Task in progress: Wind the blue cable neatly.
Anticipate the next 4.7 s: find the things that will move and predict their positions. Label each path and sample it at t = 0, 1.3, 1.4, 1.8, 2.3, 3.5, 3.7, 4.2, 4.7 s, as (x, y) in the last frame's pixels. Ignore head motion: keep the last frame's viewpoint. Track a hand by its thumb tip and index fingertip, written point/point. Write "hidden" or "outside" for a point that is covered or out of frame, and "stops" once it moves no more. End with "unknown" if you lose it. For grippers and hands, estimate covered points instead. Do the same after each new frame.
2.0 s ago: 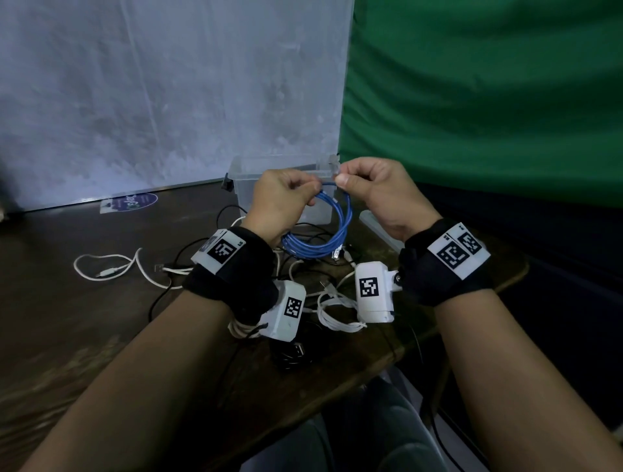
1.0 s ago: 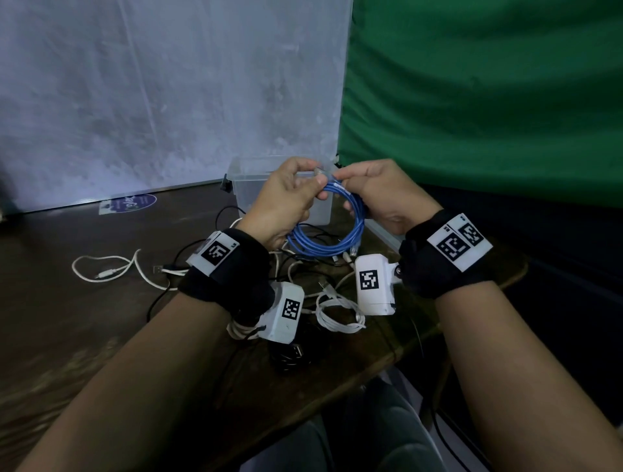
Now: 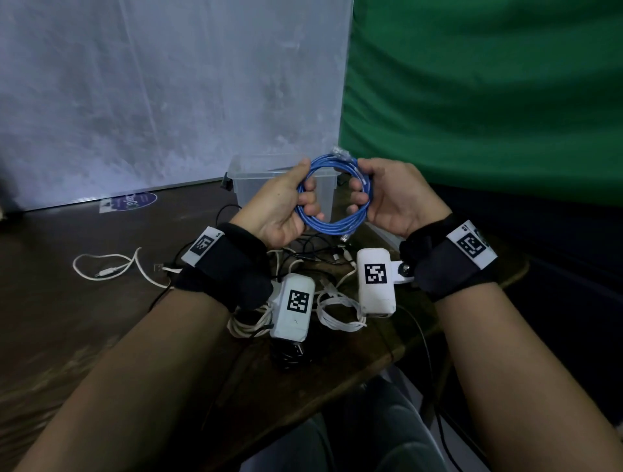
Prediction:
blue ethernet cable: (334, 195) (345, 164) (344, 165) (346, 176) (338, 191) (348, 163) (345, 161) (340, 165) (358, 162)
left hand: (307, 156)/(310, 185) (337, 198)/(344, 192) (337, 198)/(341, 196) (327, 220)/(332, 219) (300, 154)/(326, 181) (329, 165)/(344, 171) (317, 157)/(335, 160) (304, 161)/(323, 171) (298, 164)/(320, 176)
right hand: (355, 164)/(344, 169) (366, 172)/(359, 158) (368, 169)/(359, 157) (371, 170)/(360, 158) (361, 175)/(346, 168) (368, 164)/(357, 161) (365, 163)/(356, 159) (360, 147)/(353, 151) (382, 148)/(378, 152)

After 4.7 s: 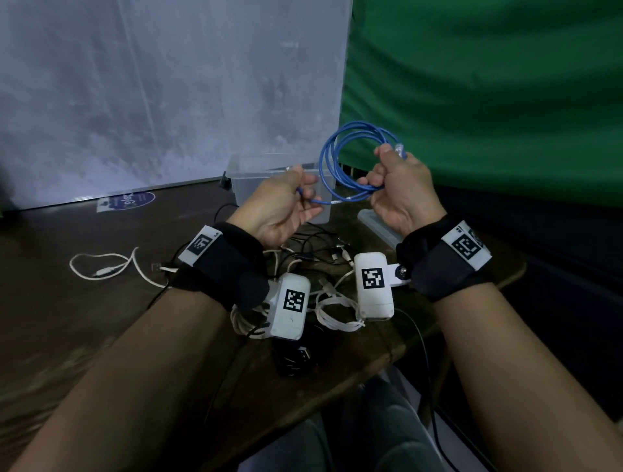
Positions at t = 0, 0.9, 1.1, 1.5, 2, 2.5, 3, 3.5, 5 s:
blue ethernet cable: (357, 162) (343, 177) (341, 177) (332, 178) (334, 174) (327, 169) (331, 184) (327, 191) (326, 203)
left hand: (297, 164)/(319, 175) (320, 173)/(309, 174) (321, 180)/(315, 177) (306, 184)/(301, 184) (318, 167)/(324, 172) (301, 160)/(308, 163) (287, 142)/(310, 174) (305, 155)/(312, 172) (309, 183)/(321, 171)
right hand: (381, 148)/(377, 152) (363, 156)/(362, 159) (361, 155)/(359, 158) (349, 153)/(351, 160) (350, 154)/(349, 158) (345, 162)/(339, 163) (363, 150)/(348, 176) (359, 151)/(350, 177) (344, 187)/(331, 180)

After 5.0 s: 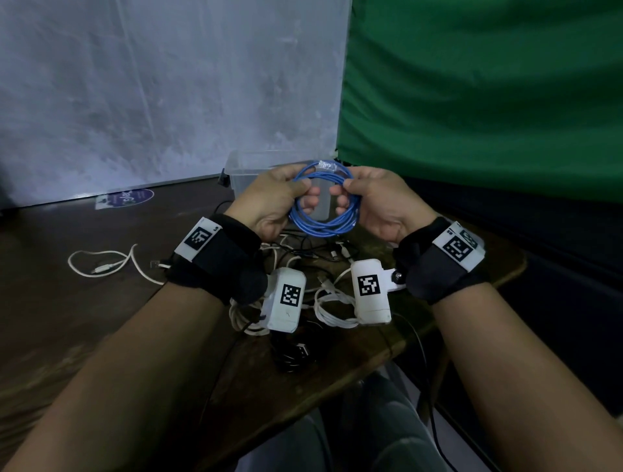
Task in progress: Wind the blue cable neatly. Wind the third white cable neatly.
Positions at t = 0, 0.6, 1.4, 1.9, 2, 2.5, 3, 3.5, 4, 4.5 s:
blue ethernet cable: (324, 200) (400, 266) (417, 300) (359, 278) stops
white USB cable: (308, 267) (308, 267) (332, 257) (296, 200) (296, 203) (296, 198) (305, 187) (301, 152) (302, 186) (328, 175)
thin black cable: (307, 246) (307, 246) (322, 253) (289, 210) (290, 214) (275, 226) (298, 243) stops
left hand: (308, 179)/(319, 167) (327, 223)/(326, 239) (306, 263)/(307, 273) (284, 149)/(293, 161) (293, 144)/(302, 169) (266, 178)/(278, 172) (297, 210)/(290, 221) (286, 125)/(291, 136) (283, 138)/(285, 150) (308, 189)/(310, 209)
right hand: (343, 184)/(329, 176) (384, 233)/(381, 240) (401, 269)/(397, 270) (358, 228)/(359, 214) (347, 199)/(363, 173) (340, 169)/(334, 185) (378, 121)/(365, 134) (334, 184)/(322, 173) (296, 185)/(304, 191) (335, 161)/(341, 171)

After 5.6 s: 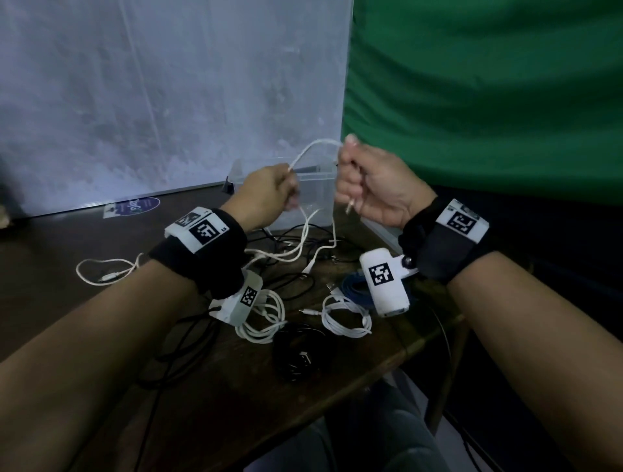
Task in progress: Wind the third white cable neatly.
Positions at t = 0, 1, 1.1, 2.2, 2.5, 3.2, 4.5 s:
white USB cable: (316, 195) (306, 185) (307, 186) (320, 199) (314, 171) (299, 177) (342, 175)
left hand: (293, 179)/(298, 190) (302, 155)/(291, 176) (298, 158)/(294, 175) (301, 180)/(307, 181) (288, 163)/(293, 162) (291, 171)/(281, 187) (320, 238)/(320, 242)
right hand: (343, 138)/(343, 161) (337, 163)/(337, 190) (327, 164)/(340, 196) (351, 166)/(351, 193) (330, 203)/(340, 228) (343, 162)/(342, 188) (397, 108)/(388, 117)

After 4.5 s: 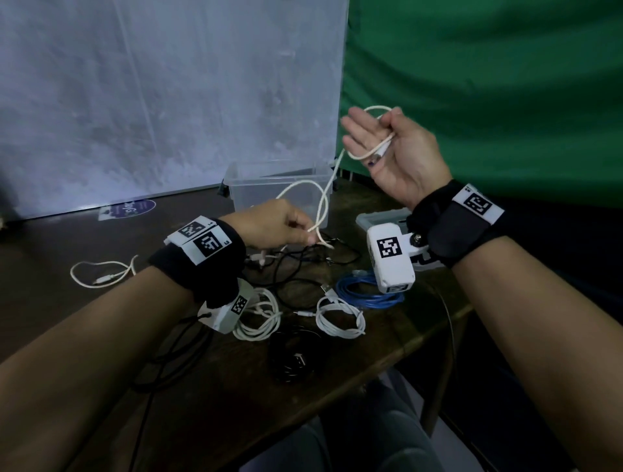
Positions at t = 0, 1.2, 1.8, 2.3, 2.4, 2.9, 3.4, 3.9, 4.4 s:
white USB cable: (336, 177) (316, 177) (341, 173) (353, 187) (347, 192) (348, 189) (331, 182) (345, 168) (355, 194)
left hand: (314, 240)/(315, 243) (267, 135)/(250, 166) (286, 228)/(275, 241) (280, 216)/(271, 242) (274, 208)/(275, 218) (302, 157)/(307, 184) (273, 172)/(275, 175) (315, 206)/(327, 215) (321, 216)/(322, 228)
right hand: (389, 112)/(380, 121) (360, 179)/(370, 192) (380, 138)/(394, 149) (399, 154)/(403, 158) (389, 161)/(391, 167) (357, 173)/(354, 180) (346, 154)/(359, 173) (370, 131)/(379, 146) (364, 134)/(353, 152)

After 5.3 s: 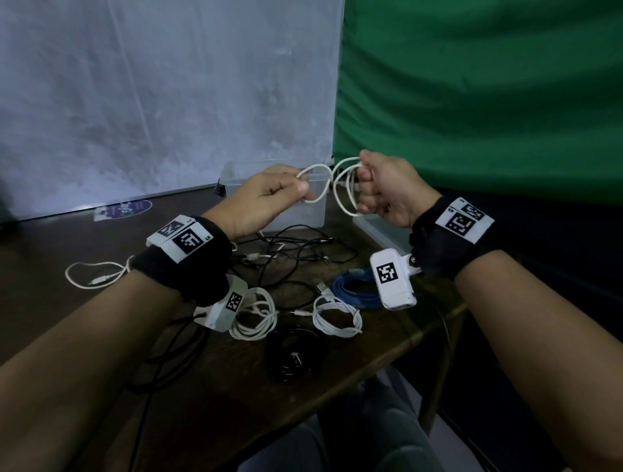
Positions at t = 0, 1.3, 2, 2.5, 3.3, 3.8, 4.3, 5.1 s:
white USB cable: (343, 185) (366, 172) (326, 184) (316, 190) (298, 187) (310, 184) (303, 201) (299, 206)
left hand: (304, 186)/(315, 196) (317, 221)/(318, 233) (296, 153)/(295, 168) (305, 165)/(309, 169) (285, 152)/(287, 191) (287, 190)/(286, 195) (281, 173)/(285, 179) (276, 184)/(276, 184)
right hand: (360, 152)/(366, 175) (376, 125)/(367, 137) (324, 152)/(329, 168) (317, 148)/(321, 170) (307, 163)/(301, 181) (320, 159)/(315, 176) (307, 178)/(303, 194) (303, 184)/(299, 198)

